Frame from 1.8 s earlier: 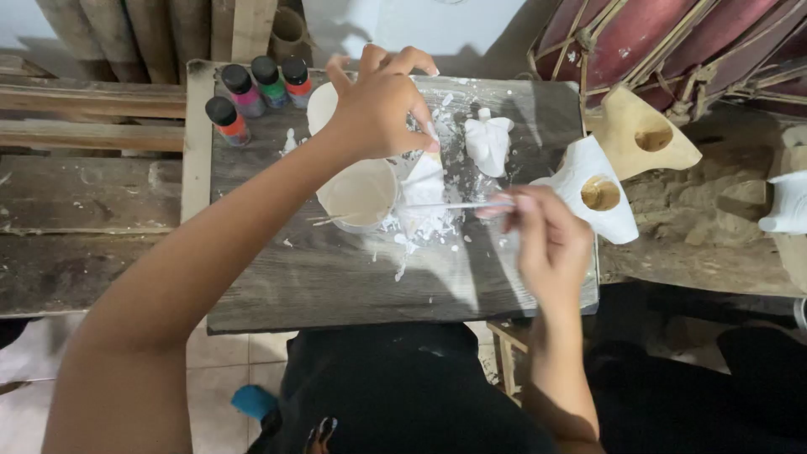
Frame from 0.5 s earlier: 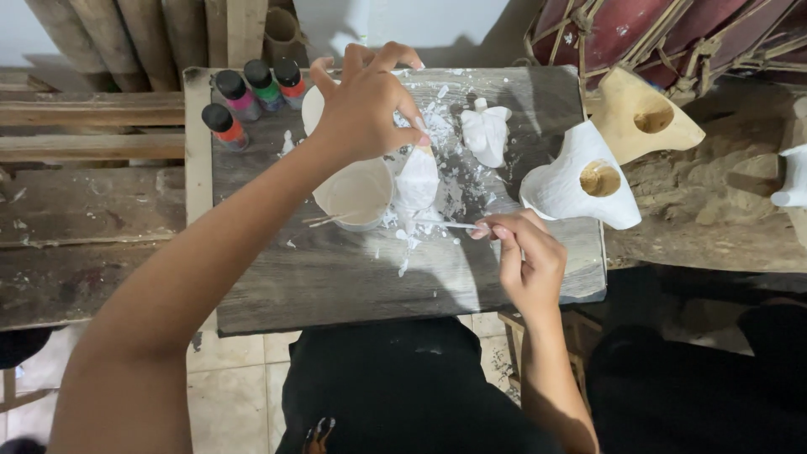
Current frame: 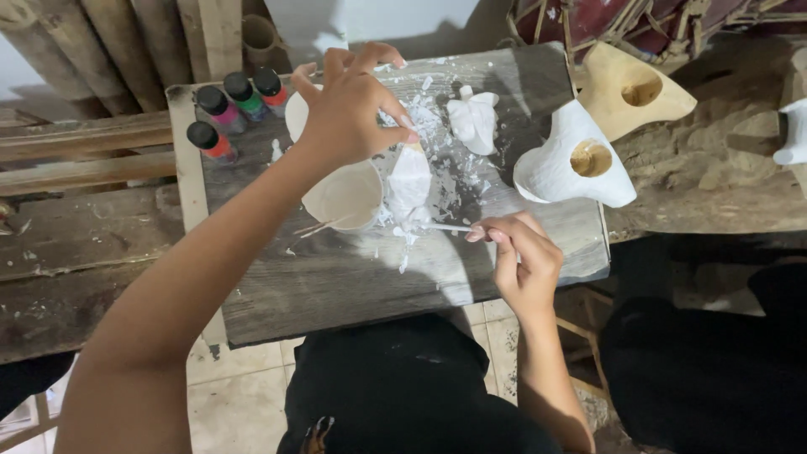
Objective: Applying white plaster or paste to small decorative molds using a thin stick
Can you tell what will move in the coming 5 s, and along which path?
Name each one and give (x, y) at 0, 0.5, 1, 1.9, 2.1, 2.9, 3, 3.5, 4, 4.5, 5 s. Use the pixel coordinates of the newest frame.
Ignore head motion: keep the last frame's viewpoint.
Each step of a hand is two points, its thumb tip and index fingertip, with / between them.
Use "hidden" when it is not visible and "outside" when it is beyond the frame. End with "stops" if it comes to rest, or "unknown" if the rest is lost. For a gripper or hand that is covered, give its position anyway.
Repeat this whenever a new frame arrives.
thin paintbrush with blue and white handle: (451, 228) (462, 215) (470, 212) (472, 207) (472, 205) (471, 183) (418, 189) (406, 194) (393, 199) (442, 169) (438, 166)
left hand: (419, 140)/(405, 138) (417, 137)/(400, 141) (412, 129)/(401, 127) (416, 130)/(401, 130) (416, 129)/(401, 129) (417, 137)/(395, 133) (418, 137)/(397, 135) (402, 136)/(400, 133) (405, 140)/(396, 129) stops
right hand: (499, 226)/(475, 238) (512, 216)/(489, 217) (512, 209)/(485, 212) (520, 198)/(497, 206) (516, 200)/(494, 208) (529, 182)/(501, 183) (477, 193)/(453, 197) (334, 209)/(327, 209) (442, 202)/(421, 199) (496, 187)/(477, 182) (490, 191)/(473, 184)

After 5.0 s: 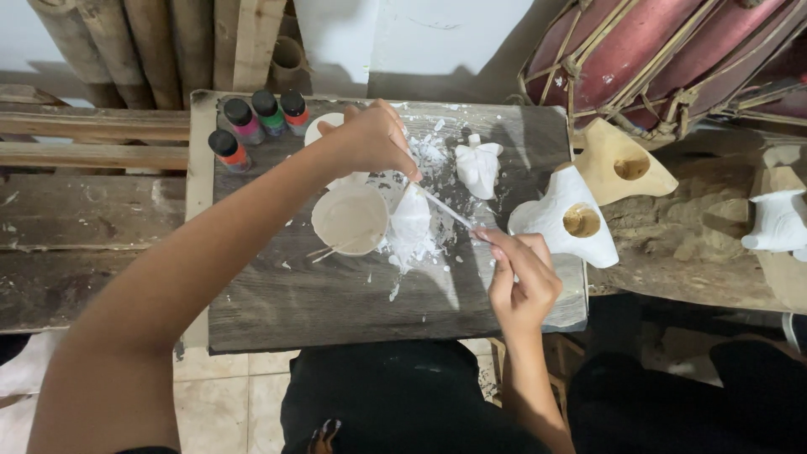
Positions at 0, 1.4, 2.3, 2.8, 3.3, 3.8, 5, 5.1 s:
thin paintbrush with blue and white handle: (450, 213) (454, 217) (458, 226) (466, 231) (452, 228) (467, 222) (503, 237) (492, 242)
small white winged figurine: (411, 216) (412, 219) (414, 219) (413, 216) (418, 213) (421, 207) (408, 173) (408, 173)
left hand: (421, 184)/(409, 169) (420, 181)/(419, 180) (424, 184)/(419, 178) (424, 180)/(421, 171) (436, 176)/(429, 166) (444, 169)/(420, 154) (361, 162)/(350, 141) (311, 200)/(297, 186)
right hand: (495, 243)/(479, 234) (499, 252)/(484, 246) (501, 260)/(486, 254) (515, 264)/(496, 258) (481, 253)/(468, 245) (509, 248)/(493, 244) (553, 280)/(545, 263) (544, 279)/(530, 265)

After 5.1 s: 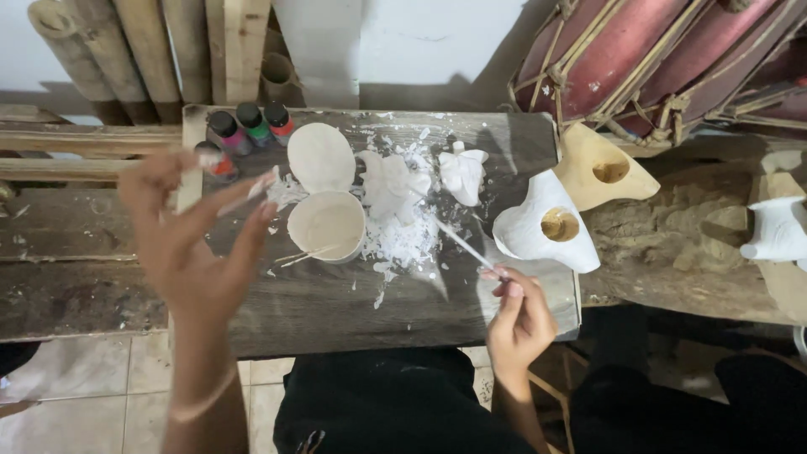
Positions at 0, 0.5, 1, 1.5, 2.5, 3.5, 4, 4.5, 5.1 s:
thin paintbrush with blue and white handle: (467, 247) (378, 240) (375, 255) (376, 260) (328, 247) stops
white cup of paste: (328, 226) (328, 226) (328, 226) (353, 240) (330, 224) stops
large rounded white head-shaped mold: (322, 158) (322, 158) (322, 158) (322, 158) (322, 158) (322, 158) (321, 154) (328, 134) (388, 143)
left hand: (267, 203)/(251, 189) (270, 285)/(257, 263) (341, 277)/(227, 207) (360, 277)/(321, 212) (350, 275)/(291, 205) (239, 183)/(238, 155) (238, 174)/(240, 143) (262, 128)/(239, 86) (252, 84)/(280, 43)
right hand: (515, 283)/(502, 269) (425, 258)/(414, 247) (407, 259)/(396, 262) (387, 261)/(379, 259) (433, 235)/(440, 224) (326, 108)/(338, 103) (335, 104)/(344, 101) (319, 128)/(364, 89) (408, 140)/(420, 105)

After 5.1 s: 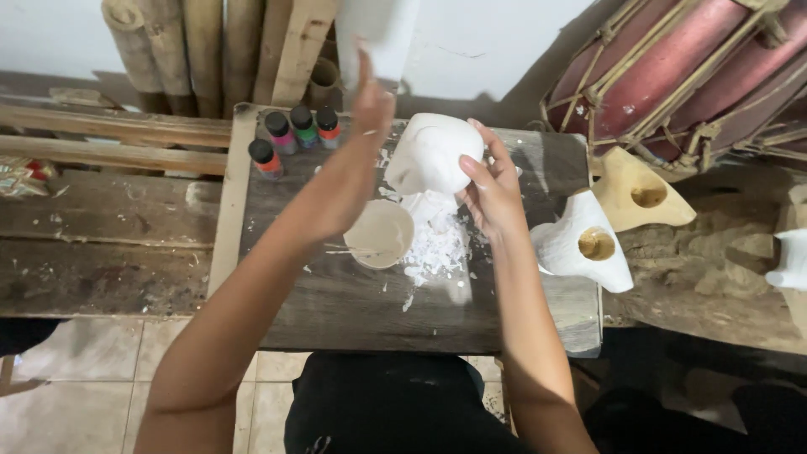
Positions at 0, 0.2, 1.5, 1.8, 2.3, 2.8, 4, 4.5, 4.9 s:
large rounded white head-shaped mold: (435, 155) (467, 173) (443, 298) (460, 268) (502, 234) (498, 235) (487, 231) stops
left hand: (367, 104)/(371, 63) (394, 124)/(327, 88) (472, 353)/(440, 222) (504, 319)/(507, 191) (515, 268)/(559, 170) (494, 275)/(542, 183) (497, 222)/(486, 219) (406, 201)/(393, 208) (388, 196)/(363, 196)
right hand: (462, 156)/(472, 122) (507, 198)/(511, 127) (506, 279)/(465, 249) (506, 276)/(463, 256) (521, 288)/(524, 261) (511, 289)/(531, 251) (511, 285)/(522, 257) (426, 264)/(420, 257) (355, 264)/(367, 254)

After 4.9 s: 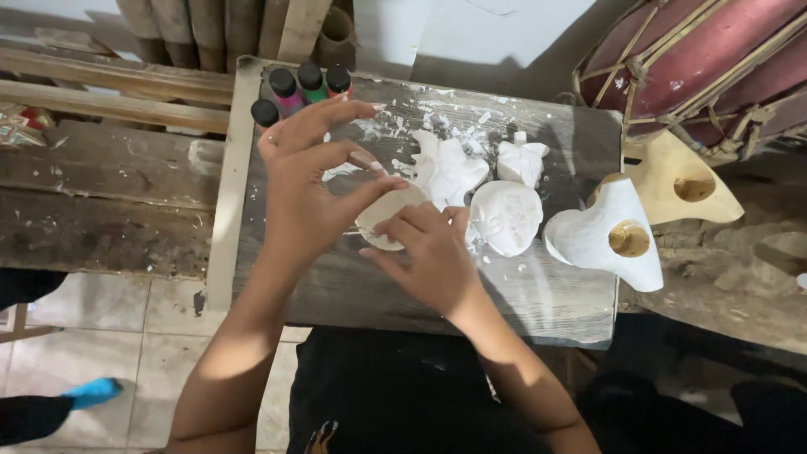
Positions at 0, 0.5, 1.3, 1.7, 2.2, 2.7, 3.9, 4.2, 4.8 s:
thin paintbrush with blue and white handle: hidden (419, 227) (428, 240) (440, 242) (556, 262) (572, 208) (587, 224) (583, 226) (598, 258)
white cup of paste: (386, 214) (386, 214) (396, 227) (430, 236) (450, 235) (454, 234) (461, 237) (463, 239) (465, 247)
left hand: (406, 180)/(378, 178) (346, 238)/(335, 129) (395, 243)/(368, 177) (434, 255)/(401, 188) (459, 273)/(432, 188) (456, 274)/(434, 195) (472, 271)/(427, 196) (464, 274)/(419, 197) (471, 276)/(412, 207)
right hand: (364, 250)/(377, 239) (420, 230)/(419, 219) (450, 257)/(436, 249) (463, 262)/(445, 256) (628, 283)/(621, 277) (624, 224)/(606, 219) (638, 228)/(621, 223) (629, 230)/(613, 227) (670, 274)/(664, 267)

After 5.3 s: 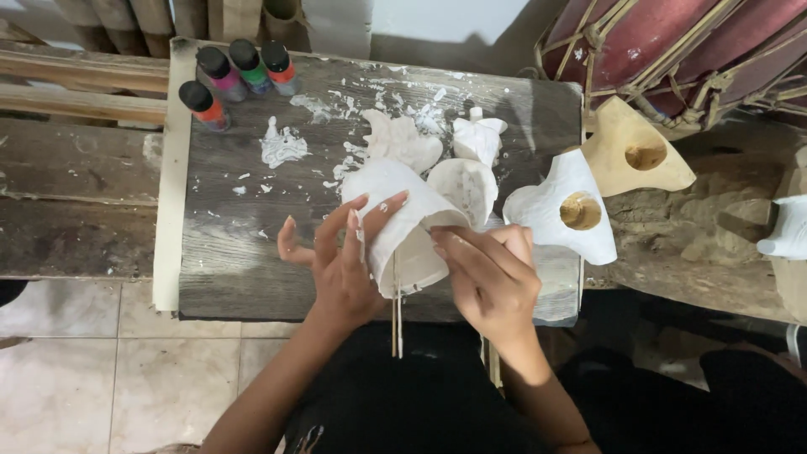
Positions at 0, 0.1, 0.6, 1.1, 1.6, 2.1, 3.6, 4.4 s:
thin paintbrush with blue and white handle: (431, 233) (422, 239) (490, 221) (527, 199) (511, 200) (514, 200) (522, 168) (522, 179)
white cup of paste: (403, 227) (398, 226) (384, 211) (356, 199) stops
left hand: (421, 251)/(354, 211) (426, 246)/(349, 204) (400, 241)/(323, 163) (382, 259)/(312, 165) (431, 266)/(432, 216) (481, 288)/(476, 217) (472, 284)/(486, 225) (473, 284)/(485, 226)
right hand: (444, 243)/(433, 238) (434, 244)/(425, 241) (540, 224)/(535, 220) (583, 210)/(581, 208) (559, 212)/(546, 208) (561, 211)/(549, 204) (560, 159)/(553, 156) (561, 165)/(556, 160)

